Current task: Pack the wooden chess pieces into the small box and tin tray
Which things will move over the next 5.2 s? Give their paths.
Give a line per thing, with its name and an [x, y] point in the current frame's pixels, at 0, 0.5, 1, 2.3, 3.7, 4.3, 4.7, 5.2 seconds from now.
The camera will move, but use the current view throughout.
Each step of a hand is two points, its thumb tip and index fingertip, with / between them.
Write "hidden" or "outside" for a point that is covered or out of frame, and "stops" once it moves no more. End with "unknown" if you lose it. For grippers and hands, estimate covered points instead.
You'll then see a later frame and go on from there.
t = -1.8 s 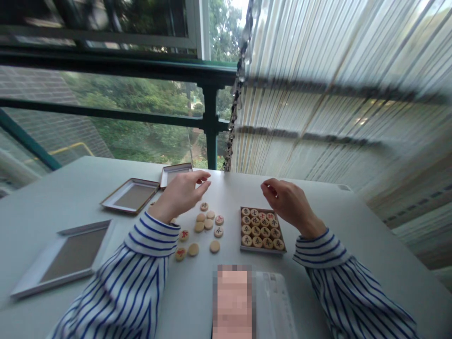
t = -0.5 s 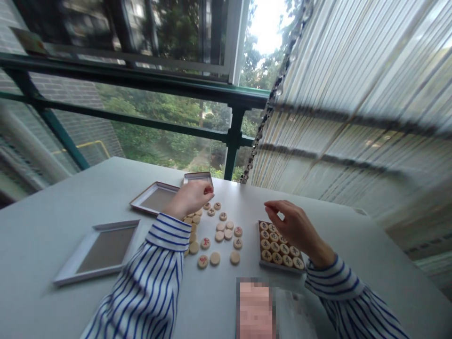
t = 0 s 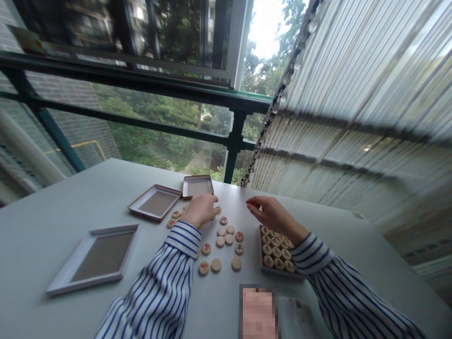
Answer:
round wooden chess piece: [218, 210] hidden hidden [239, 205] [275, 215] [283, 222] stops
left hand: [220, 208]/[218, 202] [221, 209]/[222, 207] [220, 208]/[221, 208] [242, 208]/[245, 205] [276, 219]/[280, 207] [284, 227]/[287, 214] [284, 228]/[288, 214] [282, 223]/[282, 220]
right hand: [250, 206]/[246, 206] [241, 209]/[237, 210] [245, 208]/[240, 209] [272, 215]/[265, 210] [298, 219]/[288, 214] [288, 220]/[281, 220] stops

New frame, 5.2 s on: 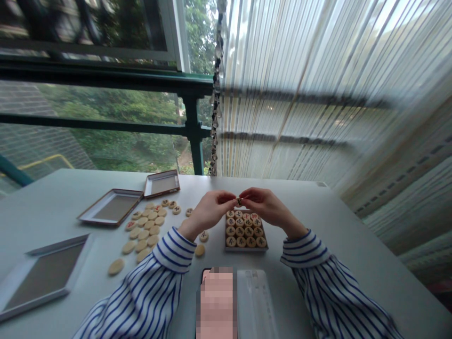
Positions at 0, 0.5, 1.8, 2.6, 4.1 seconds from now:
round wooden chess piece: [239, 201] [237, 202] [239, 205] [247, 207] [247, 212]
left hand: [237, 202]/[240, 200] [235, 201]/[238, 202] [230, 202]/[232, 200] [227, 210]/[229, 206] [227, 212]/[230, 217]
right hand: [241, 201]/[238, 200] [238, 208]/[235, 202] [241, 209]/[239, 204] [247, 210]/[248, 209] [249, 214]/[251, 215]

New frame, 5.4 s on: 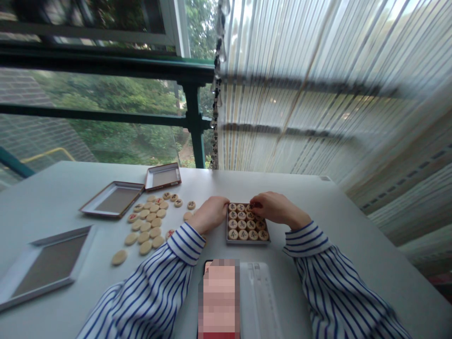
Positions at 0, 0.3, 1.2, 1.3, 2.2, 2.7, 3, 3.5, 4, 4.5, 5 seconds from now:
left hand: [229, 205]/[231, 210] [229, 206]/[232, 211] [229, 206]/[232, 211] [229, 205]/[232, 211] [230, 206]/[232, 211] [229, 206]/[231, 212] [230, 206]/[231, 212] [229, 206]/[231, 212] [225, 200]/[229, 198] [211, 181]/[214, 177] [201, 174]/[203, 171]
right hand: [255, 209]/[253, 210] [257, 208]/[252, 209] [254, 208]/[251, 209] [255, 209]/[251, 209] [253, 208]/[251, 209] [254, 208]/[249, 209] [254, 208]/[250, 209] [255, 208]/[250, 209] [260, 191]/[256, 191] [258, 186]/[255, 186] [256, 185]/[253, 186]

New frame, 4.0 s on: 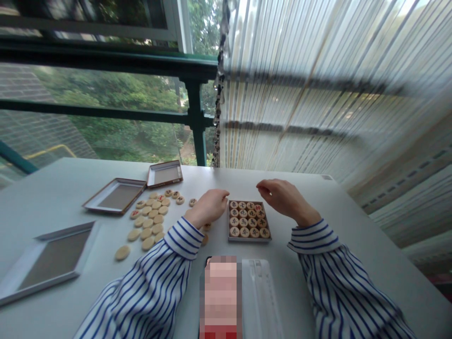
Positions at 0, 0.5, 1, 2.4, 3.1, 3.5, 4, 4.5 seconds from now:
round wooden chess piece: [192, 202] [192, 202] [192, 202] [192, 202] [192, 202] [193, 202] [194, 193] [199, 184]
left hand: [227, 197]/[230, 195] [213, 179]/[216, 175] [203, 172]/[205, 168] [197, 174]/[197, 172] [195, 201]/[196, 195] [195, 203]/[195, 203] [196, 195]/[198, 194] [204, 187]/[206, 184]
right hand: [262, 189]/[257, 189] [260, 184]/[257, 184] [258, 183]/[255, 184] [220, 185]/[217, 183] [219, 193]/[216, 191] [218, 193]/[216, 191] [219, 192]/[217, 190] [224, 188]/[220, 186]

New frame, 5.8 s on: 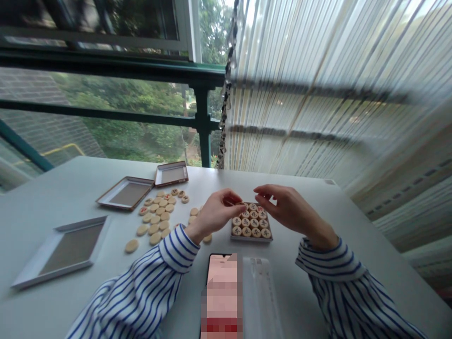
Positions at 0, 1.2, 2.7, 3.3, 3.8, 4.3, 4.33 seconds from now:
round wooden chess piece: [242, 204] [245, 203] [245, 203] [258, 198] [262, 203] stops
left hand: [247, 208]/[242, 204] [244, 204]/[244, 196] [244, 201]/[248, 200] [234, 207]/[238, 203] [235, 211]/[243, 207] stops
right hand: [259, 198]/[253, 193] [250, 205]/[247, 205] [247, 210]/[244, 203] [261, 203]/[258, 200] [263, 206]/[263, 204] stops

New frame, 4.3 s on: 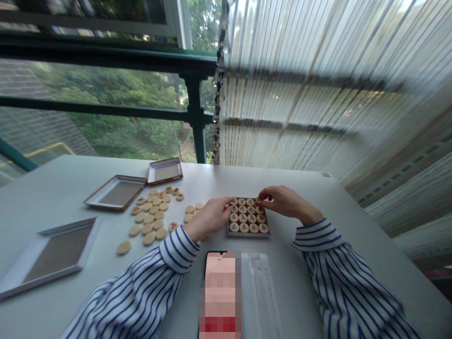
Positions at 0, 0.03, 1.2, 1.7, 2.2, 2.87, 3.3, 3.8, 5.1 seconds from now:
left hand: [232, 206]/[240, 202] [232, 206]/[240, 202] [231, 207]/[239, 200] [231, 207]/[238, 200] [232, 207]/[239, 202] [233, 207]/[240, 203] [233, 208]/[239, 206] [233, 208]/[239, 204] [226, 208]/[230, 200]
right hand: [259, 202]/[260, 201] [259, 202]/[260, 201] [260, 203]/[259, 203] [261, 203]/[259, 202] [261, 202]/[258, 202] [262, 202]/[258, 201] [263, 202]/[258, 202] [262, 202]/[258, 201] [270, 203]/[266, 204]

